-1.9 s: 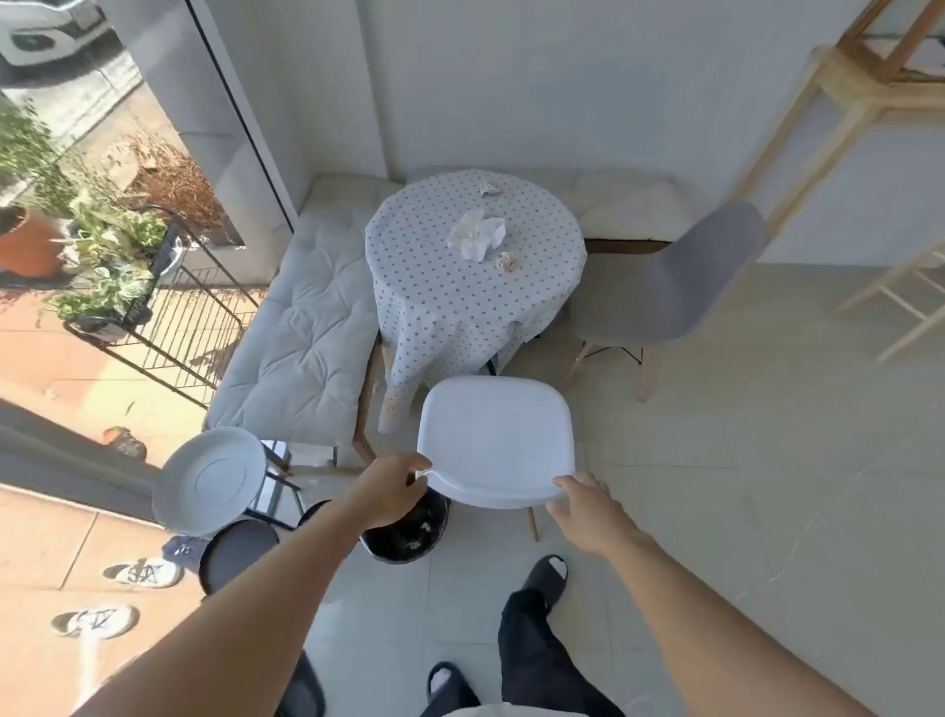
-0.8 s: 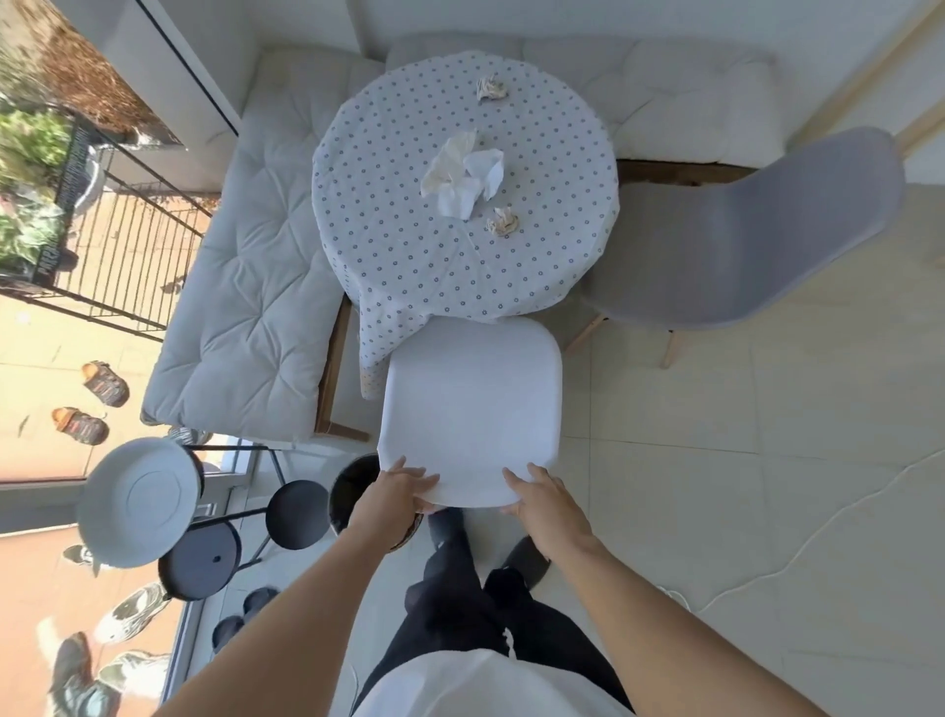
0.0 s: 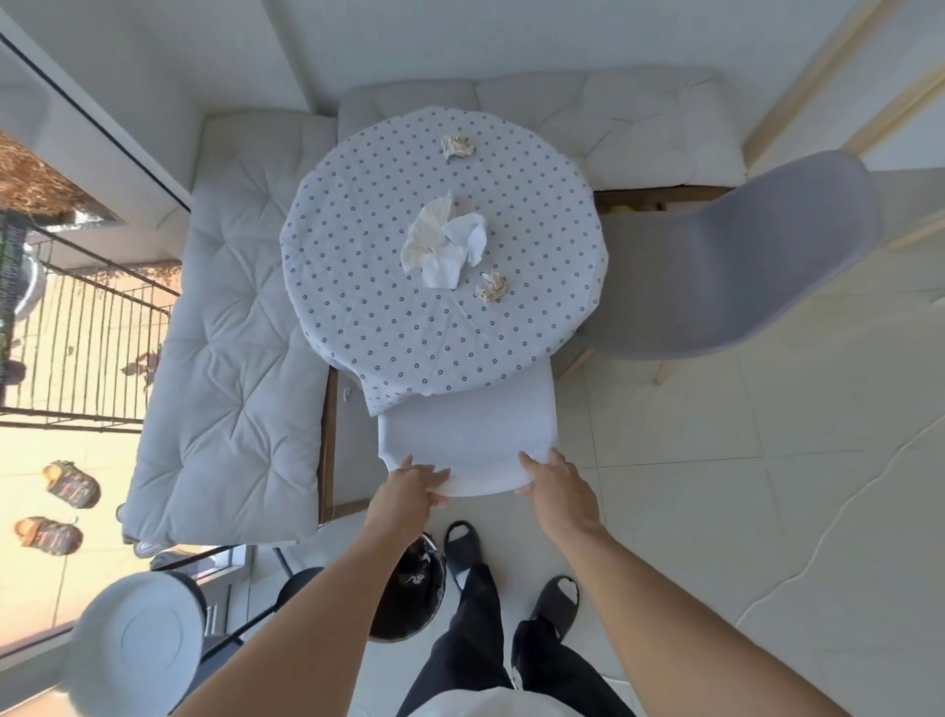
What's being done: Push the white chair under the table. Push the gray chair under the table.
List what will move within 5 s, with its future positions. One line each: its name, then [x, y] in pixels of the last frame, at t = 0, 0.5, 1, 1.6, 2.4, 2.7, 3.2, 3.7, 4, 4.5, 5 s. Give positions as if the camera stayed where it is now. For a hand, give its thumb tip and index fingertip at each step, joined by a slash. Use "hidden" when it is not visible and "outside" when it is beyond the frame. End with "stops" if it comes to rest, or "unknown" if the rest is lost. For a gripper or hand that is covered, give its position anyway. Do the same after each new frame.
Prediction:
white chair: [470, 436] [467, 437] [508, 430] stops
gray chair: [716, 269] [716, 269] [716, 269] [716, 269] [716, 269] [716, 269] [716, 269] [716, 269] [716, 269] [704, 257] [700, 259]
left hand: [438, 493]/[446, 463] [447, 496]/[442, 478] [484, 357]/[488, 365] [654, 253]/[647, 266] [903, 258]/[863, 285] [911, 254]/[865, 252] [915, 178]/[871, 183] [883, 165]/[845, 177] [870, 179]/[839, 196] [904, 200]/[866, 214] [877, 216]/[848, 217]
right hand: [544, 484]/[524, 451] [549, 481]/[542, 458] [669, 418]/[674, 393] [919, 414]/[928, 385] outside outside outside [925, 148]/[894, 144] [882, 164]/[854, 171] [893, 178]/[861, 181] [871, 174]/[856, 178]

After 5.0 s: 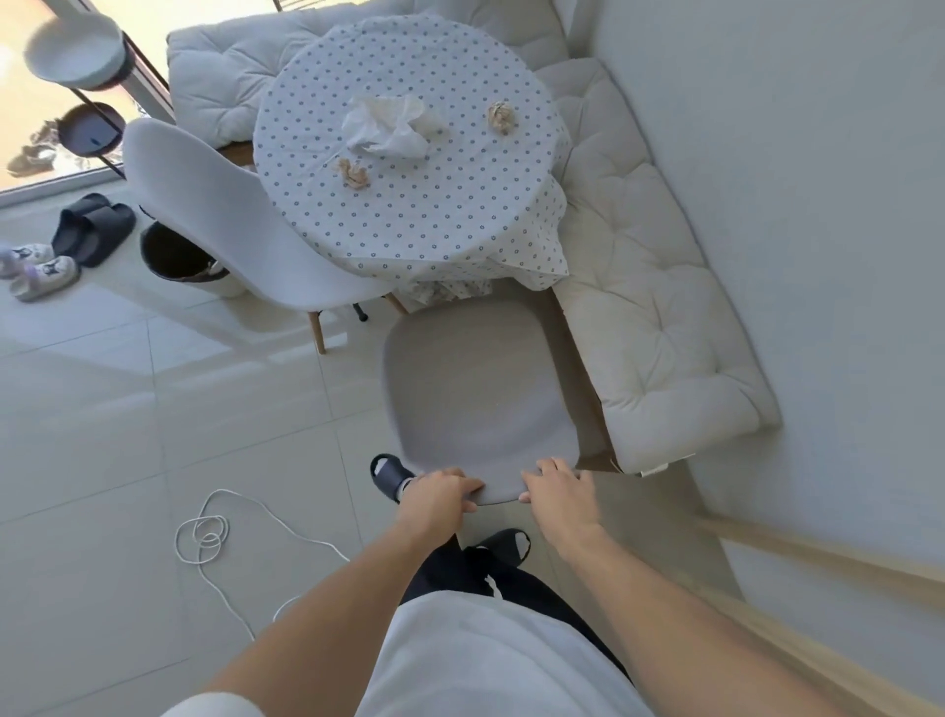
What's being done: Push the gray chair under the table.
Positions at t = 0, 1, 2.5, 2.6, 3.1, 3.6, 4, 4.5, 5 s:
gray chair: [480, 402] [486, 344] [492, 326] [493, 326] [494, 331] [483, 307] [478, 296] [463, 289] [463, 289]
left hand: [471, 496]/[479, 478] [476, 396]/[484, 388] [468, 376]/[486, 358] [476, 378]/[485, 364] [478, 386]/[480, 380] [459, 348]/[465, 338] [452, 326]/[454, 318] [388, 302]/[388, 302] [110, 278]/[128, 271]
right hand: [528, 488]/[531, 482] [536, 391]/[540, 381] [536, 367]/[557, 357] [534, 368]/[554, 357] [534, 385]/[562, 377] [515, 343]/[538, 335] [505, 317]/[523, 308] [473, 284]/[489, 276] [315, 220]/[333, 203]

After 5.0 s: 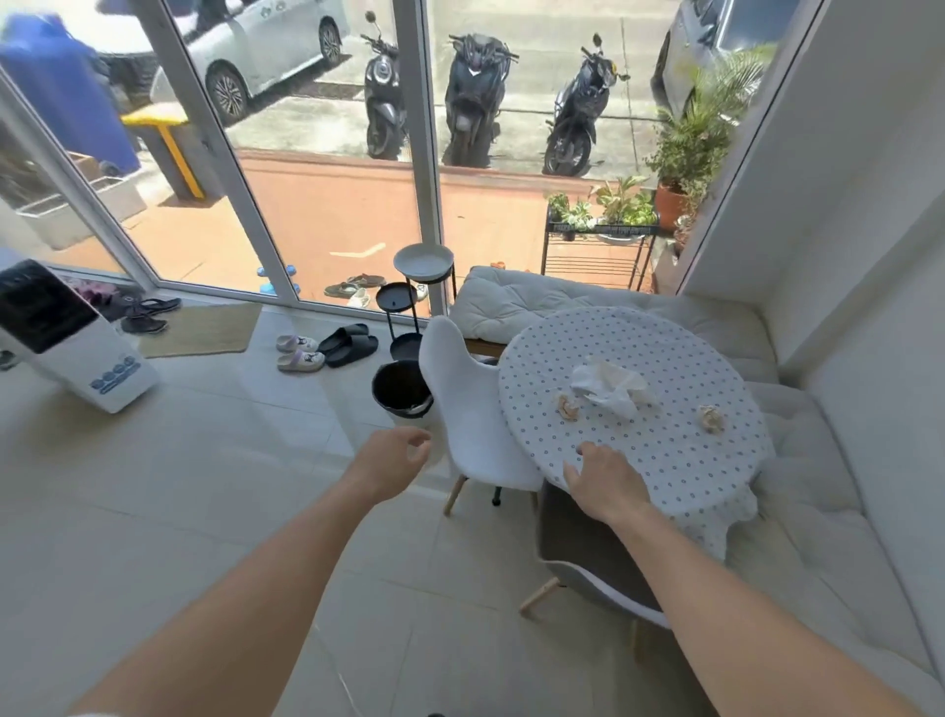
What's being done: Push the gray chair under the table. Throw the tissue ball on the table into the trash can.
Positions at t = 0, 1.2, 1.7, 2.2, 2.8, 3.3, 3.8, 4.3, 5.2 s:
crumpled tissue ball: [567, 408] [567, 408] [567, 408] [567, 408] [567, 408] [567, 408] [562, 401] [555, 399] [455, 315]
flat white tissue sheet: [588, 384] [588, 384] [588, 384] [588, 384] [588, 384] [588, 384] [587, 384] [582, 362] [454, 267]
left hand: [427, 443]/[431, 438] [350, 296]/[357, 298] [427, 258]/[436, 264] [475, 262]/[481, 271] [533, 305]/[535, 313] [576, 341]/[576, 345] [582, 369]/[573, 368] [562, 351]/[554, 352] [449, 259]/[439, 257]
right hand: [570, 462]/[582, 451] [467, 337]/[480, 334] [514, 335]/[532, 342] [516, 350]/[532, 365] [542, 375]/[561, 397] [557, 386]/[576, 395] [563, 396]/[573, 399] [556, 394]/[561, 400] [448, 315]/[448, 318]

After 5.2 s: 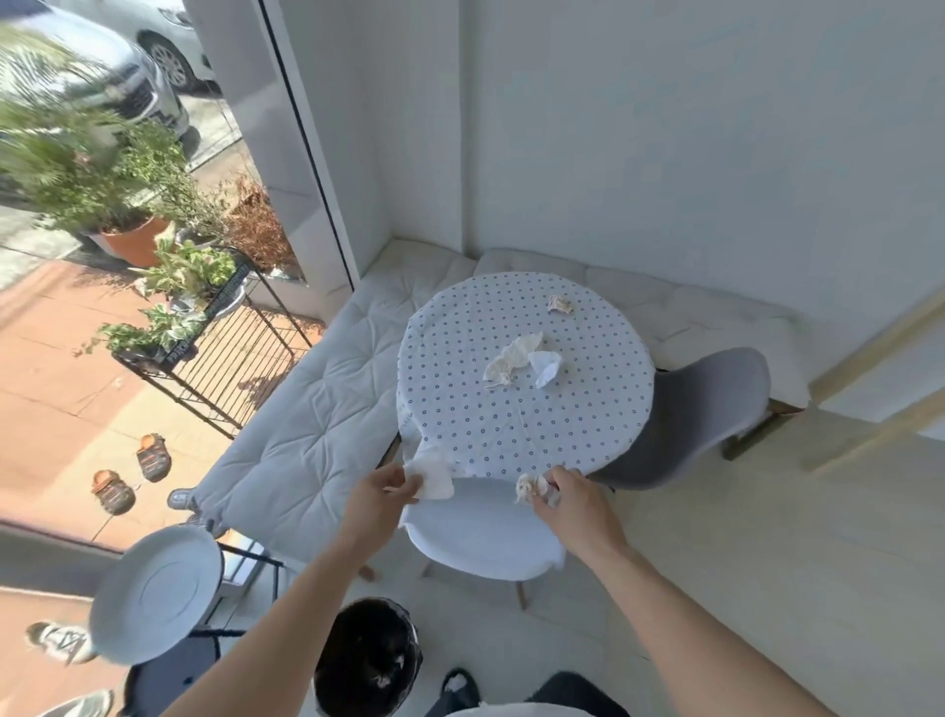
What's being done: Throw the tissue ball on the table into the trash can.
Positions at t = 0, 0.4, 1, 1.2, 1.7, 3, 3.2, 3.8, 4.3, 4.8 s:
crumpled tissue ball: [532, 486] [511, 519] [406, 632] [397, 647] [386, 680] [366, 662] stops
flat white tissue sheet: [430, 475] [386, 528] [302, 664] [299, 665] [332, 689] [285, 640] stops
left hand: [418, 480]/[417, 494] [357, 563]/[358, 578] outside outside [253, 698]/outside [285, 668]/[292, 663] [270, 667]/[279, 659] [287, 554]/[297, 549] [415, 410]/[421, 410] [487, 350]/[490, 352]
right hand: [536, 496]/[550, 495] [512, 551]/[527, 547] [373, 698]/[398, 697] [341, 700]/[362, 700] [321, 687]/[335, 688] [350, 659]/[361, 642] [350, 649]/[365, 630] [432, 557]/[446, 542] [532, 416]/[543, 409] [553, 360]/[564, 351]

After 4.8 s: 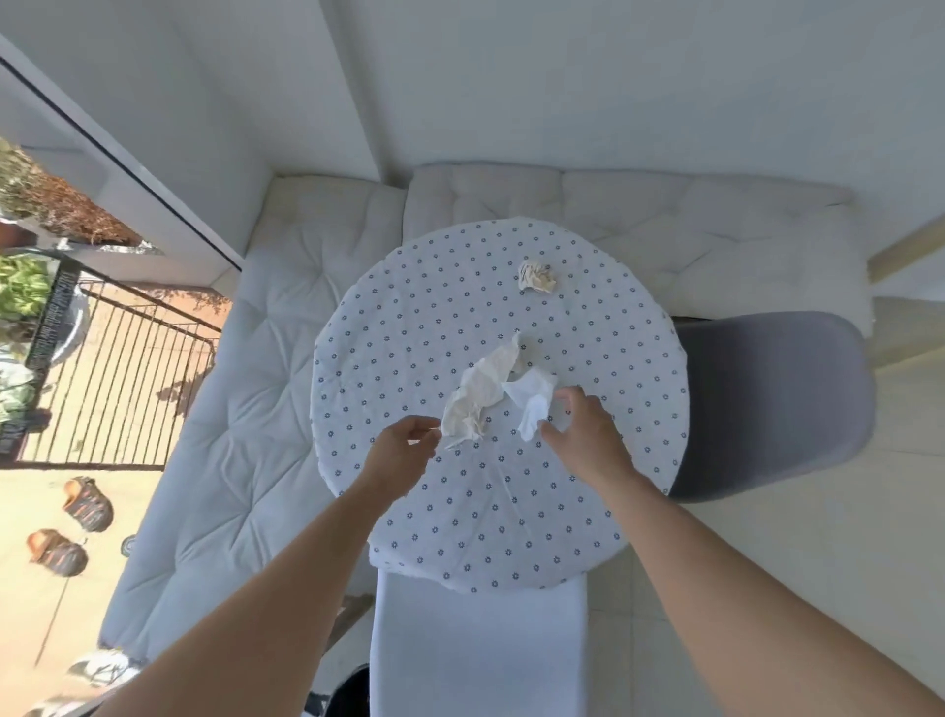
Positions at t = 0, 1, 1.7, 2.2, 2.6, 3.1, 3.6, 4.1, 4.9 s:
cream stained tissue: [478, 390] [469, 419] [292, 687] outside outside outside outside outside outside
crumpled white tissue: [532, 398] [520, 437] [405, 649] outside outside outside [402, 690] [394, 680] [394, 680]
torn white tissue piece: hidden hidden hidden hidden [342, 608] [342, 608] [342, 608] [342, 608] [408, 524]
left hand: [435, 432]/[441, 425] [450, 441]/[452, 446] outside outside outside outside outside outside [291, 709]/[292, 700]
right hand: [543, 422]/[557, 395] [538, 443]/[532, 438] outside outside outside outside outside [342, 679]/[351, 656] [382, 570]/[378, 552]

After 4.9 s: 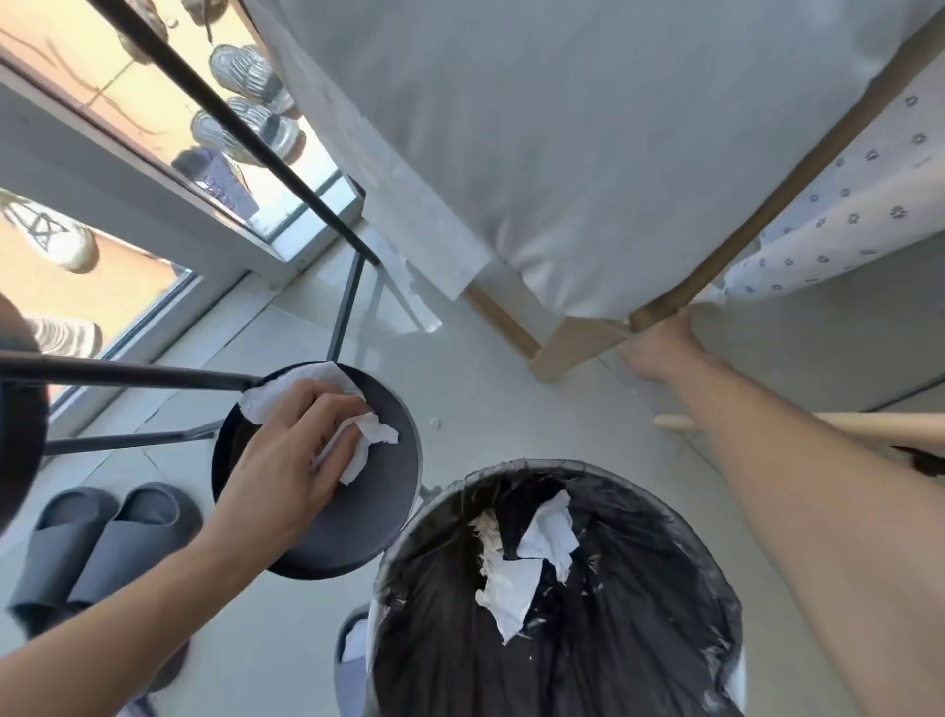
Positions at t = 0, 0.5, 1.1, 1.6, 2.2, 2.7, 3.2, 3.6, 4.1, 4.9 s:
flat white tissue sheet: [328, 414] [369, 454] [513, 639] [516, 602] [520, 587] [520, 587] [520, 587] [520, 587] hidden hidden
torn white tissue piece: [709, 296] [646, 367] [599, 646] [585, 598] [582, 562] [582, 562] [582, 562] [582, 562] hidden hidden
left hand: [354, 427]/[363, 413] [358, 483]/[383, 478] outside outside unknown
right hand: [613, 335]/[615, 303] [686, 372]/[683, 363] outside outside unknown

